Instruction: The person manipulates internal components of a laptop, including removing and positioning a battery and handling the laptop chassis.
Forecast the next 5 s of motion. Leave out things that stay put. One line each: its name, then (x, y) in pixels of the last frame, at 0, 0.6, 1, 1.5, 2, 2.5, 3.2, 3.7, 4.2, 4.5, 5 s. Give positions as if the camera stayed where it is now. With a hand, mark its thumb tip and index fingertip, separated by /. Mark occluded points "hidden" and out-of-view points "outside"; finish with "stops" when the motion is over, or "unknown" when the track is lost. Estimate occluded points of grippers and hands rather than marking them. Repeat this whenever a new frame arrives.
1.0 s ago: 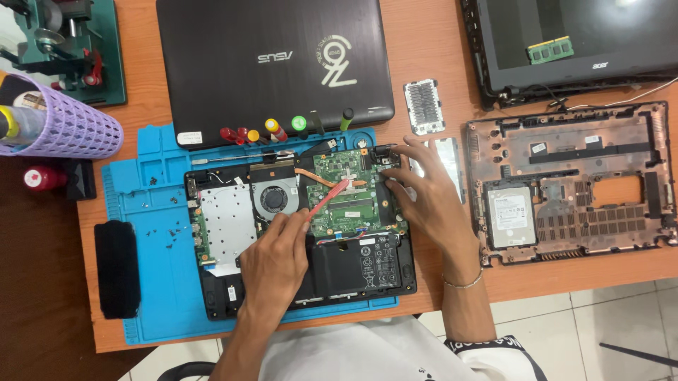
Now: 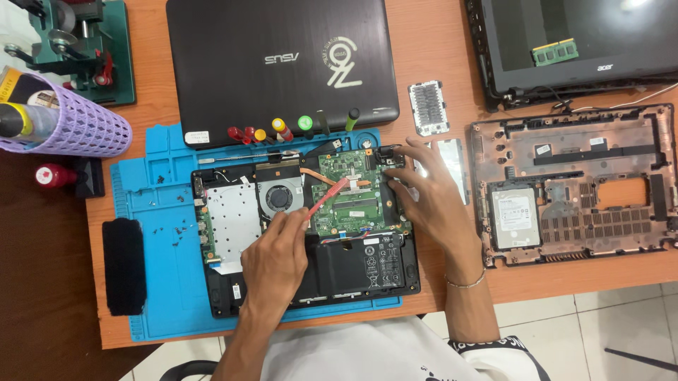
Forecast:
pink toothbrush: (324, 198) (328, 190) (324, 185) (327, 186) (340, 182) (332, 185) (329, 177) (329, 188) (339, 183) (340, 178) (345, 168)
left hand: (303, 224)/(304, 213) (308, 216)/(308, 208) (304, 213)/(304, 203) (307, 209)/(308, 201) (317, 206)/(320, 197) (311, 207)/(311, 201) (311, 200)/(311, 194) (310, 210)/(310, 204) (319, 204)/(319, 197) (319, 200)/(320, 195) (326, 189)/(326, 181)

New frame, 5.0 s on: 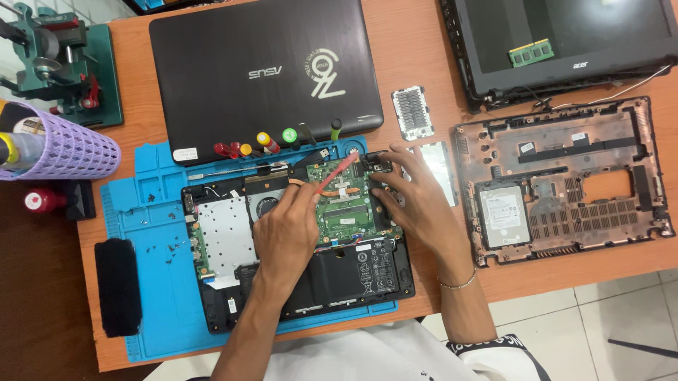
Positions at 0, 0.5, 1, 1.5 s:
pink toothbrush: (334, 175) (336, 178) (337, 191) (332, 190)
left hand: (316, 196)/(315, 188) (314, 204)/(317, 195) (316, 213)/(317, 207) (313, 213)/(312, 209)

